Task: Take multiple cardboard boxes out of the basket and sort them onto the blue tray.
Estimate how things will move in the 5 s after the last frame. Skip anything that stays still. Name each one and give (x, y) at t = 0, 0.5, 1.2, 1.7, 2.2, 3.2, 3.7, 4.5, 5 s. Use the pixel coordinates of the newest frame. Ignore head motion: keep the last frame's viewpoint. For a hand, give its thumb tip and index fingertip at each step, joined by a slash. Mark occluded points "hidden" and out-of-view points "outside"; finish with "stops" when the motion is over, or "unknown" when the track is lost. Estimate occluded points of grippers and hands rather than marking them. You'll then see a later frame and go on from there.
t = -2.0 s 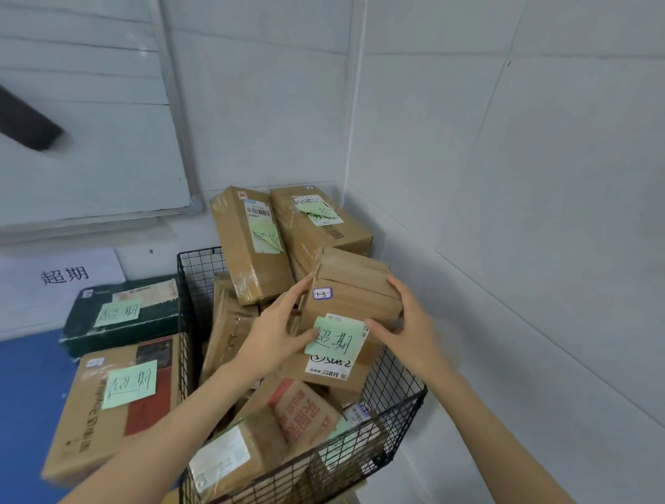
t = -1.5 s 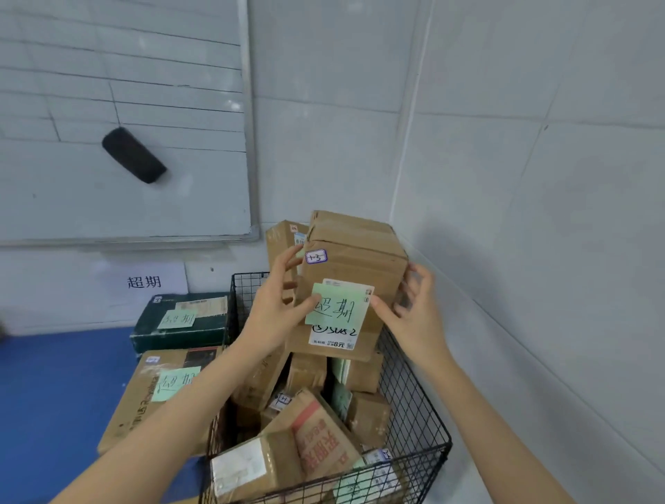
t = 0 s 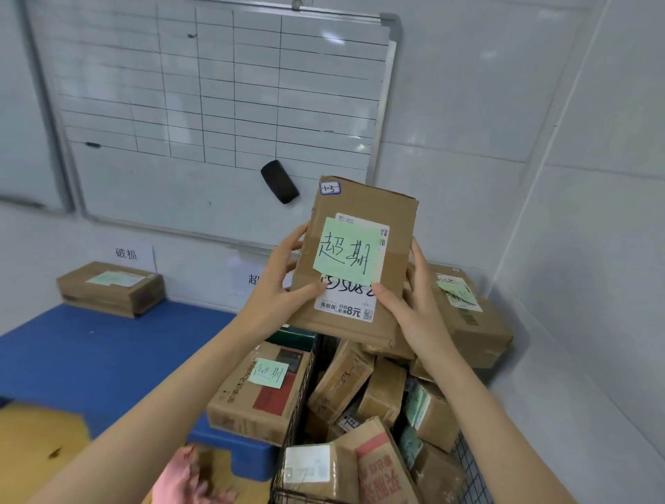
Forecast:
wide cardboard box with green 超期 note: (353, 262) (284, 248) (172, 229) (164, 250) (168, 288) (223, 317) (227, 316) (221, 315) (221, 315)
left hand: (327, 280)/(308, 221) (251, 277)/(231, 232) (127, 256)/(112, 213) (131, 273)/(119, 242) (143, 298)/(132, 277) (205, 312)/(200, 299) (210, 310)/(202, 298) (231, 289)/(229, 271) (299, 307)/(298, 276)
right hand: (369, 282)/(408, 235) (301, 273)/(333, 240) (177, 245)/(204, 220) (166, 260)/(192, 237) (180, 288)/(199, 272) (245, 311)/(262, 296) (245, 314)/(263, 300) (259, 278)/(279, 258) (350, 317)/(377, 291)

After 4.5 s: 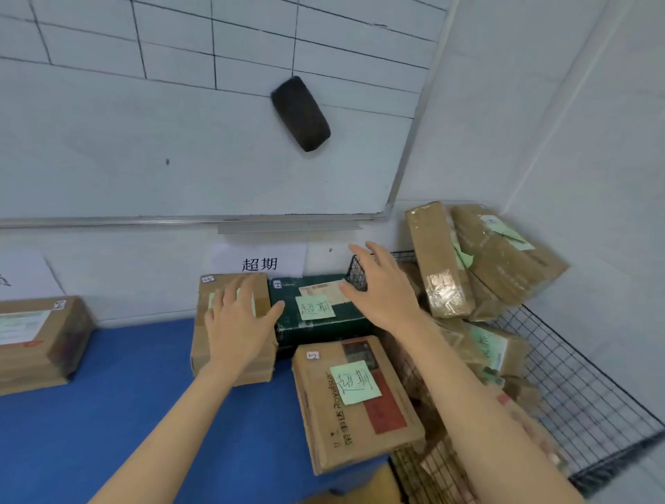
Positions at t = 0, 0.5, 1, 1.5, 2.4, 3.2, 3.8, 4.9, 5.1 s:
long cardboard box with 破损 note and printed barcode: (506, 253) (506, 253) (506, 253) (506, 253) (496, 251) (581, 236) (618, 266) hidden hidden
left hand: (279, 300)/(255, 272) (433, 308)/(406, 265) (551, 332)/(520, 283) (548, 303)/(519, 262) (551, 286)/(515, 246) (634, 284)/(605, 247) outside unknown
right hand: (340, 277)/(350, 240) (517, 306)/(526, 265) (630, 338)/(633, 293) (581, 306)/(585, 269) (538, 286)/(536, 246) (630, 298)/(642, 244) outside/(631, 258) unknown

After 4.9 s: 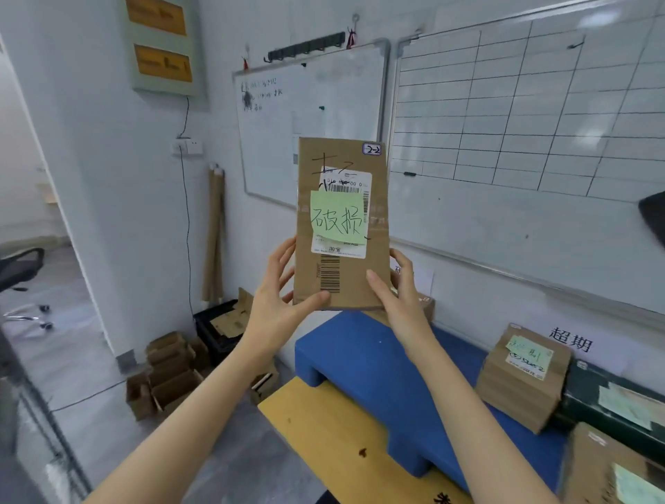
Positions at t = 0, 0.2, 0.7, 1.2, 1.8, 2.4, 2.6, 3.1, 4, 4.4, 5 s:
long cardboard box with 破损 note and printed barcode: (342, 223) (322, 229) (304, 228) (324, 267) (321, 296) (320, 295) (319, 295) (312, 290) (330, 294) hidden hidden
left hand: (330, 292)/(298, 237) (313, 290)/(285, 243) (295, 265)/(281, 236) (313, 290)/(312, 268) (310, 296)/(317, 282) (305, 293)/(314, 278) (301, 288)/(314, 279) (302, 288)/(317, 279) (451, 355)/(478, 333) outside outside
right hand: (369, 271)/(385, 248) (346, 271)/(360, 248) (319, 254)/(332, 243) (336, 290)/(352, 282) (335, 323)/(352, 322) (339, 324)/(356, 318) (338, 324)/(356, 318) (333, 320)/(350, 314) (507, 399)/(559, 390) outside unknown

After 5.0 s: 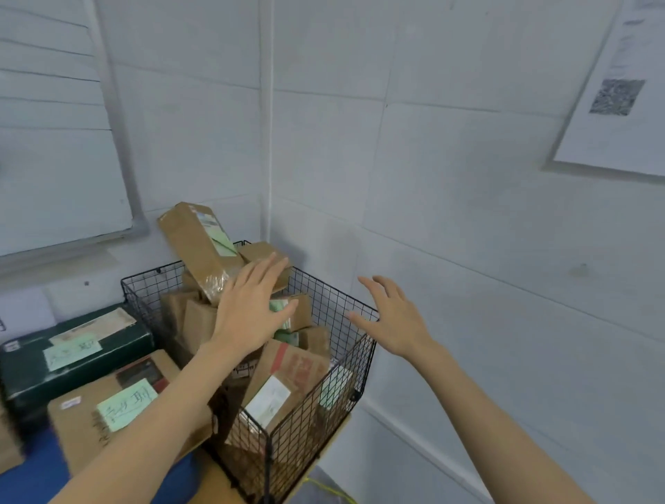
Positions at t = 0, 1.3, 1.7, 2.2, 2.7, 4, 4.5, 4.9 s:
long taped cardboard box with 破损 note and red sticker: (203, 249) (214, 248) (215, 248) (215, 233) (214, 199) (230, 181) outside hidden
left hand: (296, 299)/(285, 259) (239, 281)/(205, 260) (243, 273)/(205, 257) (228, 265)/(203, 240) (214, 246)/(190, 219) (258, 245)/(200, 205) outside unknown
right hand: (348, 310)/(361, 274) (247, 277)/(240, 252) (242, 276)/(236, 256) (243, 264)/(237, 241) (240, 238)/(244, 197) (266, 237)/(273, 173) (54, 380)/(17, 250) unknown

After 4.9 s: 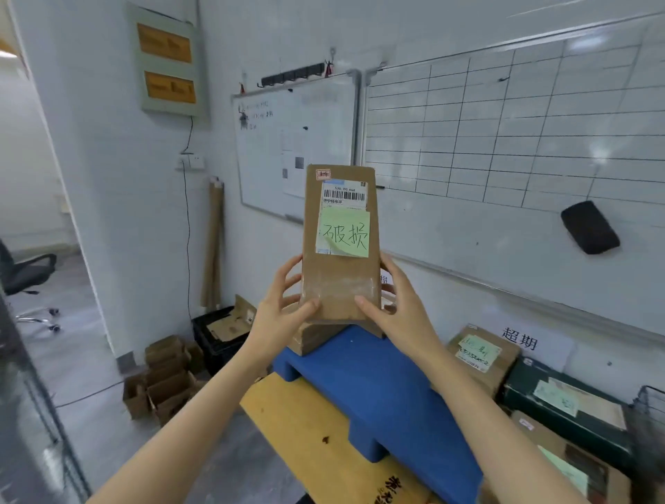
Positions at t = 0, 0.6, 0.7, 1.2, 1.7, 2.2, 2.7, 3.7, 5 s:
long taped cardboard box with 破损 note and red sticker: (341, 243) (306, 261) (314, 269) (338, 301) (335, 327) (330, 327) (329, 328) hidden hidden
left hand: (322, 296)/(303, 253) (285, 286)/(280, 261) (293, 290)/(291, 267) (317, 304)/(319, 288) (317, 308)/(321, 291) (303, 299)/(316, 289) (313, 295)/(329, 287) (477, 446)/(531, 414) outside
right hand: (354, 296)/(376, 250) (306, 289)/(331, 266) (317, 296)/(339, 273) (341, 320)/(363, 312) (334, 349)/(356, 341) (326, 345)/(349, 340) (335, 334)/(359, 332) outside outside

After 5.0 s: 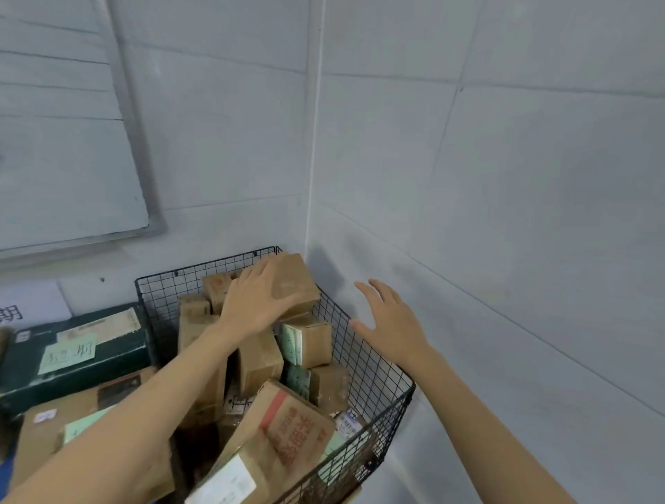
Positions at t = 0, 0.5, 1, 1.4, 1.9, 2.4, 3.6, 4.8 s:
small cardboard box with 超期 note: (292, 281) (292, 281) (285, 283) (281, 282) (269, 251) (258, 229) (250, 219) (294, 257)
left hand: (306, 290)/(284, 249) (283, 304)/(263, 266) (288, 312)/(267, 274) (289, 308)/(267, 274) (274, 272)/(243, 241) (264, 250)/(230, 218) (253, 251)/(217, 207) (301, 299)/(248, 240)
right hand: (351, 316)/(358, 279) (313, 300)/(311, 265) (308, 307)/(302, 266) (300, 303)/(292, 263) (286, 270)/(296, 222) (271, 250)/(284, 214) (266, 245)/(281, 200) (343, 281)/(350, 231)

